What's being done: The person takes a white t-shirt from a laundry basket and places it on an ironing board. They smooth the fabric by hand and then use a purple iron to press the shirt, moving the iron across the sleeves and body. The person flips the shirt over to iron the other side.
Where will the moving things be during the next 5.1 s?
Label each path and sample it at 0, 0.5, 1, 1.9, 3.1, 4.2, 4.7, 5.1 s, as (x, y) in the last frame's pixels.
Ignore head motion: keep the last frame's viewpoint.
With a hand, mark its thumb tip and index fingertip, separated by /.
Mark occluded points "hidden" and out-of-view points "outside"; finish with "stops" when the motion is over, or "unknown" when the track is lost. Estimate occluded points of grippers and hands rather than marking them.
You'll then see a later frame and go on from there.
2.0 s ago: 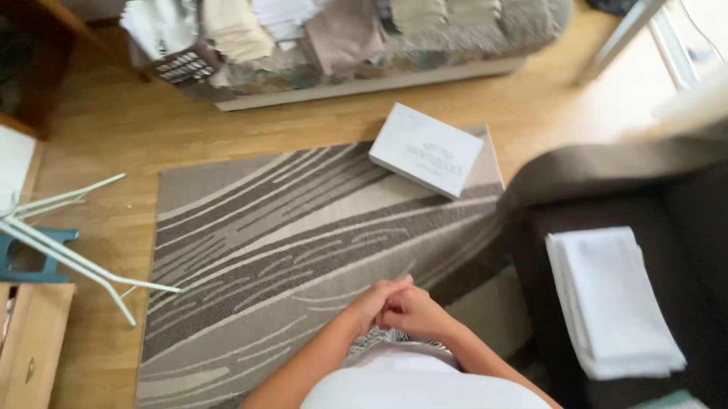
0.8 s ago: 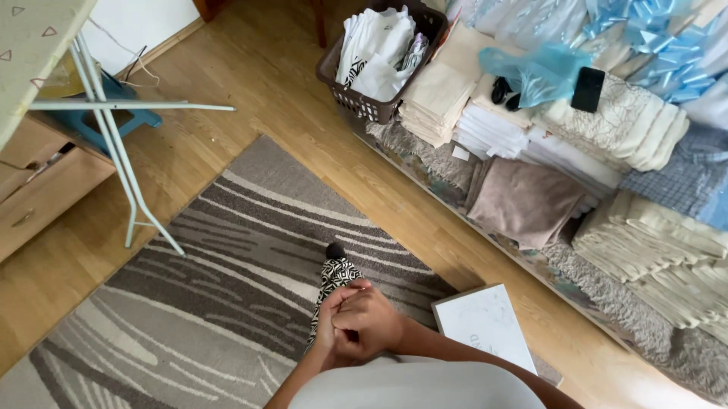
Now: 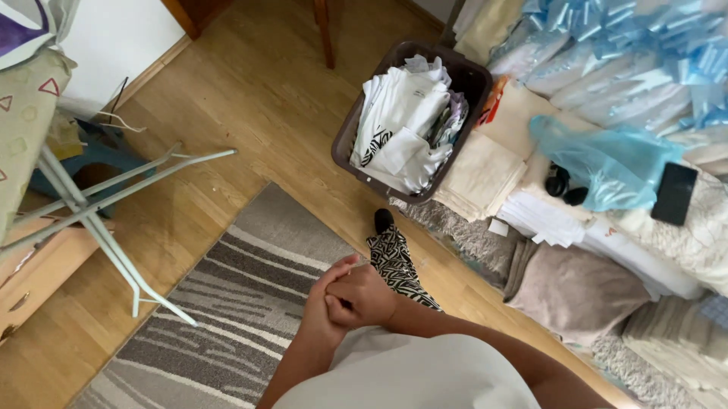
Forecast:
white t-shirt with zebra print: (395, 116) (394, 104) (405, 118) (240, 134) outside hidden hidden hidden
left hand: (345, 266)/(356, 256) (342, 130)/(349, 135) (355, 113)/(363, 115) (224, 142)/(185, 115) outside unknown
right hand: (332, 295)/(340, 303) (407, 118)/(418, 98) (407, 138)/(407, 137) (249, 94)/(236, 82) outside unknown

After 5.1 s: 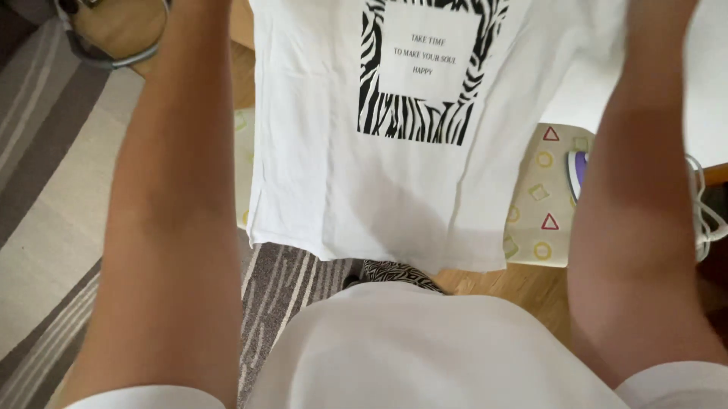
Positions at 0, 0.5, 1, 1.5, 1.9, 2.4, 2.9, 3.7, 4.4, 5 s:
white t-shirt with zebra print: hidden (397, 172) (401, 179) (447, 98) (409, 173) (408, 178) (404, 191) (391, 203) (401, 174) (405, 171)

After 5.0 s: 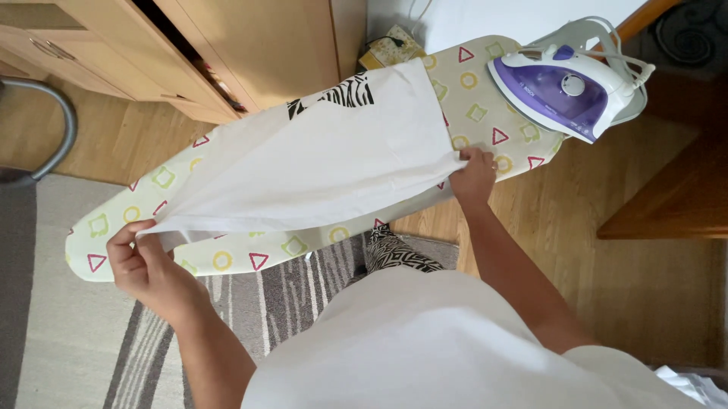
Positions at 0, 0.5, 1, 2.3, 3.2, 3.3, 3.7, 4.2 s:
white t-shirt with zebra print: (332, 139) (337, 139) (336, 136) outside (369, 193) (379, 208) (402, 226) (392, 228)
left hand: (146, 238)/(151, 229) (147, 247)/(148, 237) (132, 249)/(134, 237) outside (210, 376)/(223, 385) (222, 396)/outside (293, 384)/(306, 399) (330, 381)/(341, 395)
right hand: (463, 169)/(463, 154) (488, 140)/(490, 121) (504, 131)/(501, 124) outside (592, 175)/(610, 185) (604, 186)/(616, 193) (594, 229)/(593, 234) (552, 266)/(549, 272)

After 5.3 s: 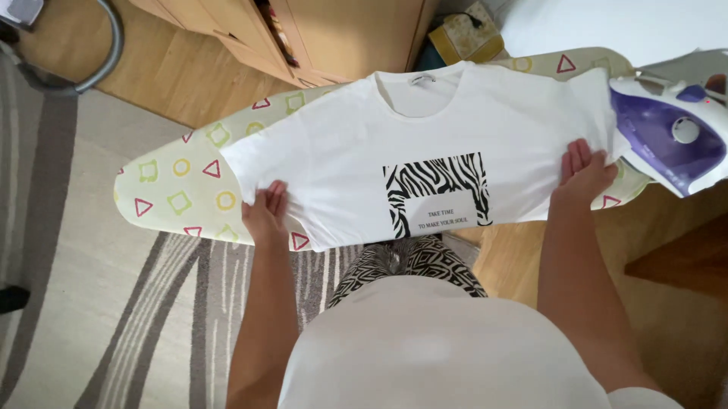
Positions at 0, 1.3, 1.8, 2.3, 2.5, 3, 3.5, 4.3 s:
white t-shirt with zebra print: (427, 165) (444, 142) (447, 148) (445, 159) (444, 157) (456, 140) (467, 124) (447, 133)
left hand: (264, 191)/(254, 194) (419, 124)/(409, 93) (427, 122)/(389, 101) (435, 102)/(436, 90) (455, 87)/(452, 94) (505, 82)/(513, 85) (507, 83)/(515, 83) (450, 60)/(453, 46)
right hand: (603, 154)/(612, 156) (456, 121)/(461, 89) (459, 99)/(484, 65) (532, 91)/(537, 84) (538, 83)/(540, 81) (554, 72)/(550, 71) (535, 79)/(534, 58) (500, 91)/(521, 61)

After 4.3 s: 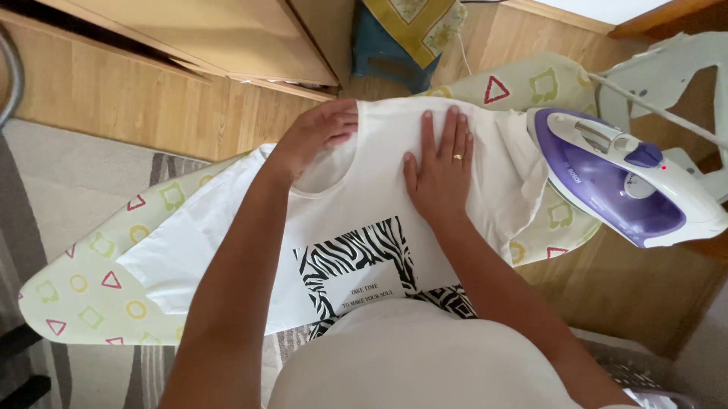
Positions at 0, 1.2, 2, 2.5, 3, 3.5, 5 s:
white t-shirt with zebra print: (347, 222) (328, 237) (314, 238) (333, 228) (343, 244) (343, 244) (336, 269)
purple and white iron: (626, 180) (626, 180) (626, 180) (626, 180) (626, 180) (612, 170) (338, 240)
left hand: (340, 120)/(345, 94) (224, 176)/(208, 182) (200, 184)/(191, 192) (202, 183)/(192, 191) (278, 219)/(250, 200) (359, 269)/(335, 251) (195, 297)/(176, 294)
right hand: (408, 153)/(427, 114) (244, 252)/(235, 209) (215, 274)/(198, 235) (240, 258)/(229, 218) (518, 205)/(531, 170) (635, 201)/(656, 173) (304, 299)/(295, 251)

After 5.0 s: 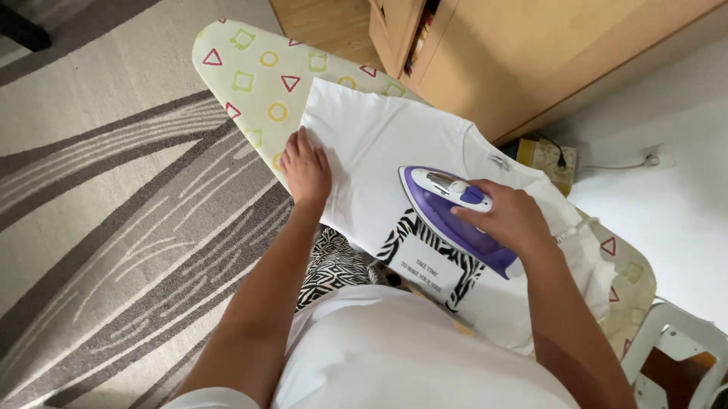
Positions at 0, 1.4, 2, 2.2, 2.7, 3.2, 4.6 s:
white t-shirt with zebra print: (427, 233) (404, 188) (434, 207) (433, 206) (431, 201) (423, 195) (400, 181)
purple and white iron: (461, 216) (432, 161) (453, 166) (443, 149) (431, 137) (388, 123) (365, 150)
left hand: (319, 149)/(307, 133) (374, 100)/(379, 86) (388, 108)/(385, 97) (388, 105)/(384, 96) (357, 106)/(354, 100) (338, 86)/(332, 90) (290, 159)/(280, 156)
right hand: (455, 212)/(466, 187) (403, 122)/(437, 116) (427, 136)/(457, 127) (418, 114)/(445, 105) (407, 107)/(431, 92) (358, 99)/(375, 83) (337, 148)/(338, 125)

